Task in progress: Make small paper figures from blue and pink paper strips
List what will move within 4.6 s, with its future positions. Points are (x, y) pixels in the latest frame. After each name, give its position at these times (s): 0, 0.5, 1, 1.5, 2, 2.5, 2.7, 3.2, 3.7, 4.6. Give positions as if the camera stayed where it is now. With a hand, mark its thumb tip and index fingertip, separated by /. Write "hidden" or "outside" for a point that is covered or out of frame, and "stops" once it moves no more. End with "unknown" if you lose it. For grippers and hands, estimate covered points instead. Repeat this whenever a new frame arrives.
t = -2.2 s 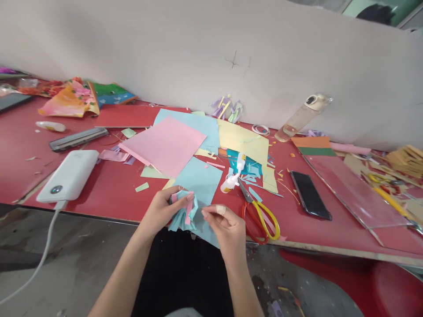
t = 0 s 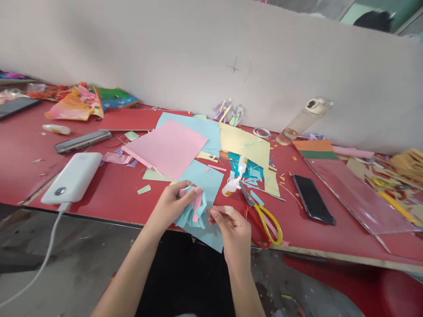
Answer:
blue and pink paper figure: (194, 208) (202, 197) (206, 193) stops
large pink paper sheet: (168, 149) (168, 149) (168, 149) (170, 147) (170, 139) (168, 142) (167, 144) (165, 148) (174, 157) (176, 157)
short pink paper piece: hidden hidden hidden hidden hidden hidden hidden hidden (223, 163) (218, 216)
left hand: (200, 186)/(194, 199) (202, 182)/(201, 180) (145, 175)/(162, 167) (159, 162)/(163, 165) (146, 149)/(157, 153) (151, 156)/(141, 133) unknown
right hand: (212, 207)/(212, 210) (220, 203)/(215, 206) (220, 203)/(214, 209) (212, 207)/(209, 208) (206, 211)/(203, 211) (208, 212)/(205, 213) (214, 212)/(207, 215) (240, 172)/(236, 173) (231, 166)/(227, 167) (220, 224)/(217, 227)

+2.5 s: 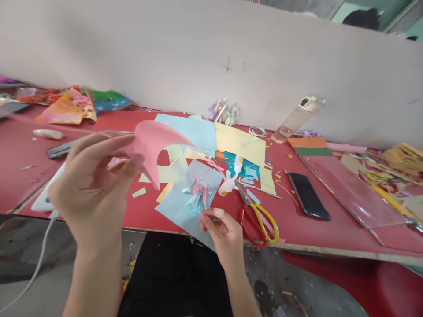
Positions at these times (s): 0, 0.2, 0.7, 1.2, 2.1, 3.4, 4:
large pink paper sheet: (159, 144) (159, 146) (158, 150) (169, 158) stops
short pink paper piece: hidden hidden hidden (219, 163) (214, 217) (207, 218) (205, 213)
right hand: (203, 213)/(201, 214) (209, 212)/(203, 216) (235, 172)/(232, 172) (227, 165)/(223, 167) (215, 224)/(213, 228) (250, 223)/(251, 217) (260, 221)/(257, 209)

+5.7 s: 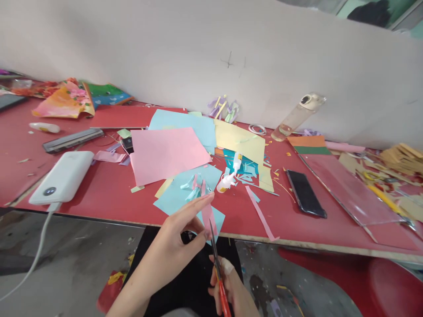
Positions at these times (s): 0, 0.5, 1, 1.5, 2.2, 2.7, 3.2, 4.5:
blue and pink paper figure: (197, 188) (197, 188) (197, 188) (197, 188) (197, 188) (199, 191) (187, 182) (191, 212)
red and yellow scissors: hidden hidden (222, 277) (277, 212) (250, 209) (236, 210) (246, 207) (246, 207)
short pink paper piece: (209, 219) (209, 221) (204, 213) (195, 206) hidden hidden hidden (185, 182)
long pink paper strip: (260, 213) (260, 213) (260, 213) (260, 213) (260, 213) (260, 213) (271, 208) (219, 206)
left hand: (205, 231)/(216, 195) (205, 236)/(217, 197) (203, 223)/(204, 188) (190, 212)/(198, 187) (182, 185)/(188, 178) (196, 180)/(195, 186) (185, 173)/(185, 178) (189, 206)/(196, 206)

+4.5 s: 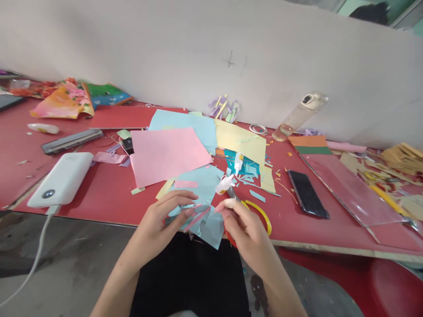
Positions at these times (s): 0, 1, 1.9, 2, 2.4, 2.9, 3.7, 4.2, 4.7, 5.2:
blue and pink paper figure: (195, 218) (200, 230) (211, 236) (211, 236) (211, 234) (209, 233) (209, 239) (207, 243) (205, 237) (199, 247)
long pink paper strip: (223, 211) (221, 213) (229, 223) (230, 224) (230, 226) (229, 229) (220, 233) (216, 233) (212, 231) (213, 229)
left hand: (191, 209)/(198, 208) (196, 215)/(203, 218) (201, 214)/(212, 211) (202, 215)/(211, 213) (203, 216)/(211, 216) (200, 217)/(208, 222) (198, 227)/(207, 235) (195, 225)/(208, 233) (188, 233)/(207, 224) (189, 220)/(201, 218)
right hand: (221, 207)/(216, 214) (214, 207)/(218, 216) (212, 210)/(207, 217) (213, 212)/(206, 218) (213, 216)/(207, 221) (211, 221)/(208, 226) (210, 228)/(209, 232) (206, 227)/(205, 233) (202, 225)/(202, 232) (198, 215)/(196, 212)

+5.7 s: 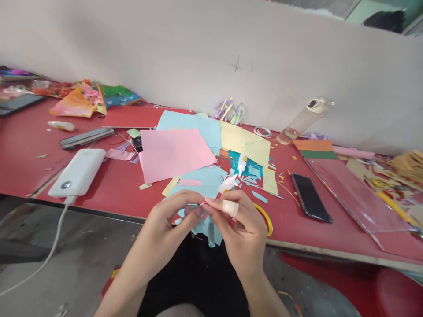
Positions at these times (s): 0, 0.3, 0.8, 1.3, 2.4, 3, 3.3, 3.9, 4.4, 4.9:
blue and pink paper figure: (204, 225) (199, 231) (197, 231) (199, 233) (198, 234) (196, 237) (194, 243) (194, 252) stops
long pink paper strip: (209, 204) (206, 201) (212, 206) (210, 205) (213, 209) (210, 210) (209, 213) (210, 220) (215, 227) (212, 226)
left hand: (203, 206)/(212, 208) (199, 204)/(203, 196) (204, 205)/(206, 206) (200, 202)/(206, 206) (205, 207)/(204, 207) (204, 208)/(202, 213) (204, 211)/(202, 219) (205, 216)/(202, 224) (206, 219)/(204, 227) (205, 224)/(205, 230)
right hand: (209, 206)/(205, 197) (206, 203)/(205, 201) (209, 204)/(208, 206) (207, 203)/(208, 206) (210, 203)/(211, 204) (209, 208)/(209, 212) (211, 216)/(208, 217) (211, 221)/(206, 220) (215, 221)/(210, 220) (211, 225)/(209, 225)

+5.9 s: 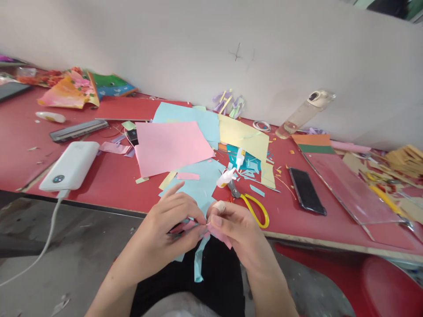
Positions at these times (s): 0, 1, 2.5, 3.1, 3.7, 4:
blue and pink paper figure: (195, 241) (194, 241) (192, 234) (186, 254) (181, 238) (192, 225)
long pink paper strip: (217, 234) (210, 221) (210, 216) (210, 231) (211, 228) (213, 219)
left hand: (201, 223)/(202, 230) (199, 220)/(202, 226) (201, 211)/(202, 218) (213, 225)/(204, 231) (204, 211)/(205, 214) (169, 191)/(178, 187)
right hand: (210, 215)/(215, 228) (214, 221)/(207, 220) (211, 216)/(207, 221) (206, 231)/(201, 223) (209, 225)/(209, 228) (212, 216)/(215, 223)

